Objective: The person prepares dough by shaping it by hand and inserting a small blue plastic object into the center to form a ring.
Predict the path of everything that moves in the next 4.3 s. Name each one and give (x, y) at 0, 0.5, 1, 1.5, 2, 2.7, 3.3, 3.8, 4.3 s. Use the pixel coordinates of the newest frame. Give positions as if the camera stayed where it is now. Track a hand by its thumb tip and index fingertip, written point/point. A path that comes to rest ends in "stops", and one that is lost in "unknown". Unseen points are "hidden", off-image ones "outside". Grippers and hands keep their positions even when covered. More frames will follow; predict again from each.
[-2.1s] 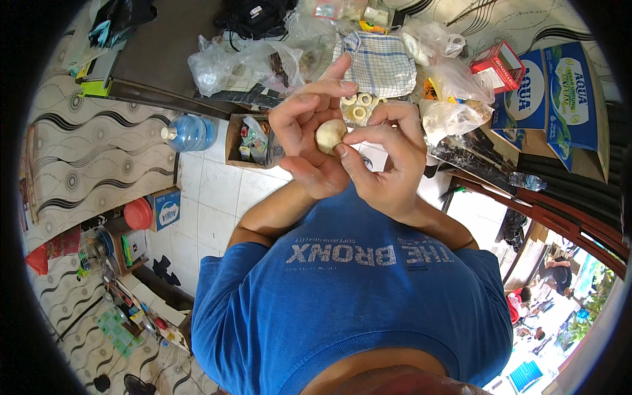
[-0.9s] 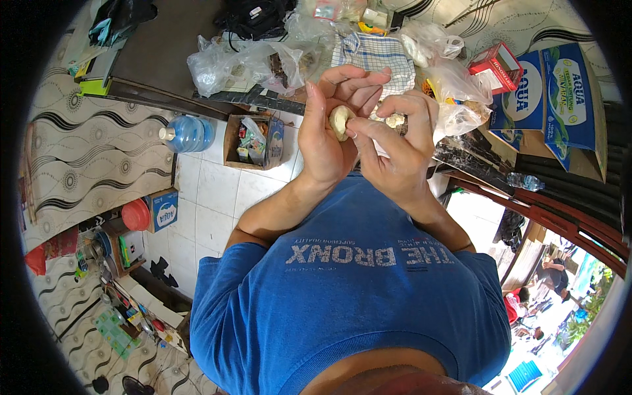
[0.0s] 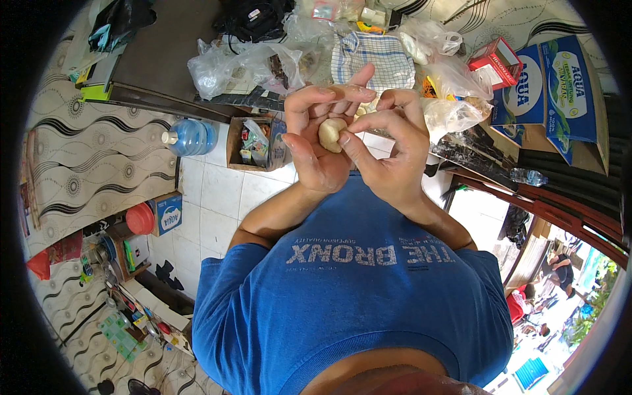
pale dough piece: (333, 134) (354, 109) (343, 121) (348, 112) (350, 110) hidden hidden hidden hidden
left hand: (273, 146)/(330, 92) (277, 115)/(339, 51) (291, 94)/(370, 81) (307, 103)/(365, 58) (321, 70)/(371, 63) (313, 79)/(373, 57) (322, 74)/(392, 65) (316, 80)/(379, 63) (311, 72)/(385, 66)
right hand: (348, 137)/(354, 127) (358, 121)/(351, 106) (358, 115)/(348, 107) (348, 121)/(344, 100) (359, 117)/(364, 82) (307, 166)/(290, 97) (292, 177)/(272, 102) (319, 149)/(304, 80) (288, 152)/(267, 73)

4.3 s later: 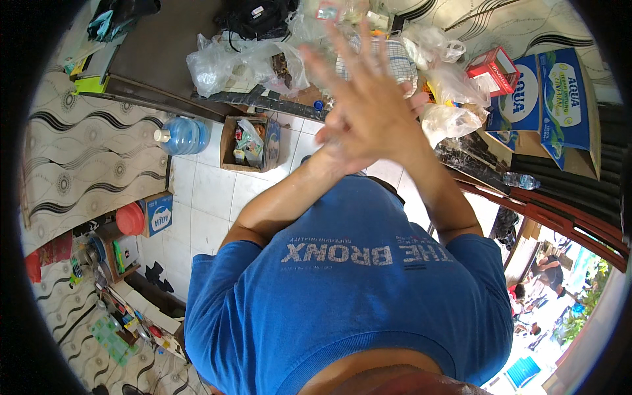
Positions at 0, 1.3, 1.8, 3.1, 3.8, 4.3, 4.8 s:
left hand: (331, 73)/(400, 72) (318, 54)/(380, 50) (314, 46)/(379, 39) (335, 55)/(389, 46) (338, 54)/(387, 47) unknown
right hand: (306, 154)/(291, 70) (287, 144)/(263, 79) (341, 123)/(326, 51) (339, 110)/(335, 36) (350, 103)/(350, 32) (329, 143)/(310, 63) (376, 118)/(362, 20)

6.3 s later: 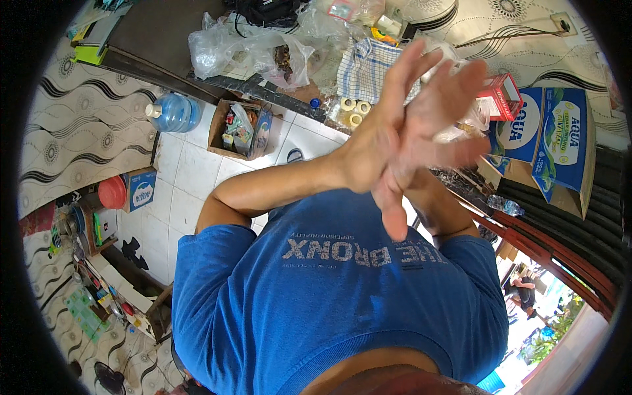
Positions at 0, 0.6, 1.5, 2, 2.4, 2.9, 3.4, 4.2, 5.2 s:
pale dough piece: hidden (359, 105) (364, 104) (367, 103) (365, 109) (364, 117) (362, 124) (373, 127) (353, 100)
left hand: (376, 134)/(410, 38) (312, 50)/(385, 41) (329, 50)/(389, 40) (324, 55)/(399, 49) (323, 58)/(390, 49) (322, 58)/(399, 56) (327, 64)/(401, 73) (375, 161)/(362, 36) (296, 49)/(370, 29)
right hand: (431, 222)/(467, 73) (356, 197)/(341, 64) (360, 202)/(332, 60) (519, 135)/(456, 12) (356, 197)/(300, 88) (372, 213)/(300, 117) (458, 184)/(342, 77) (491, 175)/(432, 19) (528, 132)/(442, 7)

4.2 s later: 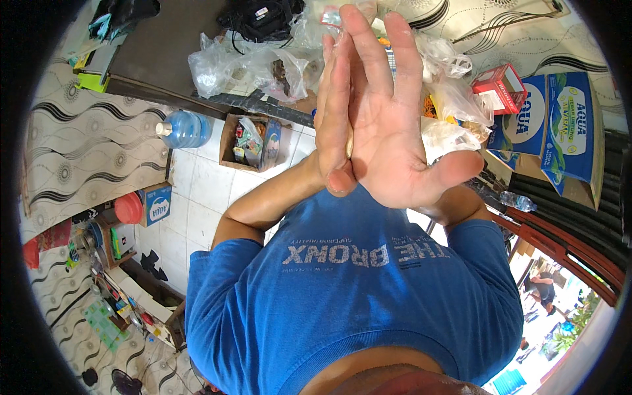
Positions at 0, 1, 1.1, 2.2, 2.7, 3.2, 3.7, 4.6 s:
pale dough piece: (350, 144) (337, 116) (341, 117) (357, 123) (338, 115) (338, 122) (306, 136) (326, 133)
small blue plastic cap: (314, 114) (314, 114) (314, 114) (314, 114) (314, 114) (314, 114) (314, 114) (352, 149)
left hand: (356, 176)/(329, 53) (274, 72)/(348, 39) (284, 67)/(357, 44) (313, 78)/(372, 64) (321, 81)/(345, 82) (334, 120)/(337, 120) (311, 132)/(312, 133) (330, 139)/(331, 133)
right hand: (477, 183)/(396, 22) (519, 131)/(411, 5) (525, 134)/outside (351, 113)/(344, 62) (339, 120)/(337, 103) (342, 119)/(342, 112) (344, 147)/(349, 135) (349, 153)/(353, 151)

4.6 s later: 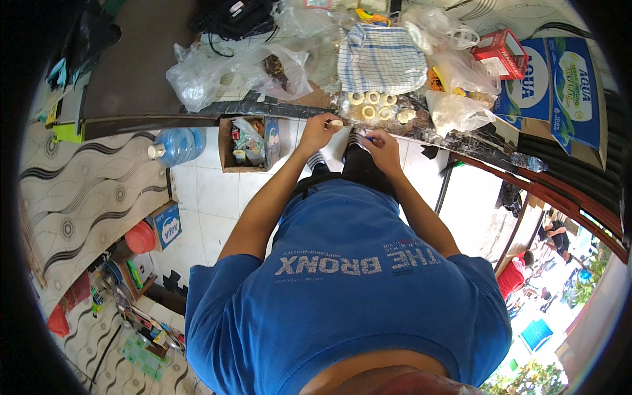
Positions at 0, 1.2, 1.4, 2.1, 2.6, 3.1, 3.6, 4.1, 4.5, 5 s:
pale dough piece: (336, 123) hidden hidden (347, 118) (348, 118) (348, 120) (348, 120) hidden hidden hidden
small blue plastic cap: (370, 139) (347, 117) (347, 117) (347, 117) (347, 118) (348, 119) (347, 122) stops
left hand: (339, 129)/(338, 122) (322, 143)/(320, 135) (325, 140)/(323, 132) (338, 120)/(328, 121) (345, 120)/(331, 121) (346, 120)/(330, 122) (344, 120)/(329, 118) (349, 121)/(328, 113) stops
right hand: (362, 141)/(366, 138) (346, 122)/(349, 115) (345, 122)/(348, 116) (348, 116)/(355, 113) (348, 117)/(357, 115) (348, 118)/(358, 115) (350, 118)/(357, 115) (351, 119)/(359, 115) (350, 121)/(359, 117) (351, 123)/(359, 121)

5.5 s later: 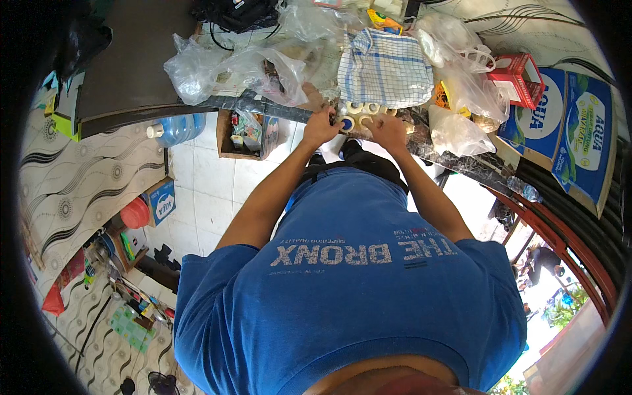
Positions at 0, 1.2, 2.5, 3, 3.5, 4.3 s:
pale dough piece: (347, 124) (346, 126) (454, 303) (453, 318) (441, 318) (432, 320)
small blue plastic cap: (347, 123) (344, 124) (433, 266) (433, 273) (431, 275) (433, 267)
left hand: (342, 126)/(332, 113) (346, 130)/(343, 121) (415, 266)/(427, 263) (427, 262)/(435, 255) (422, 270)/(429, 262) (415, 267)/(424, 258)
right hand: (364, 123)/(378, 129) (371, 154)/(378, 153) (433, 256)/(448, 261) (426, 255)/(450, 267) (427, 263)/(444, 273) (418, 268)/(438, 280)

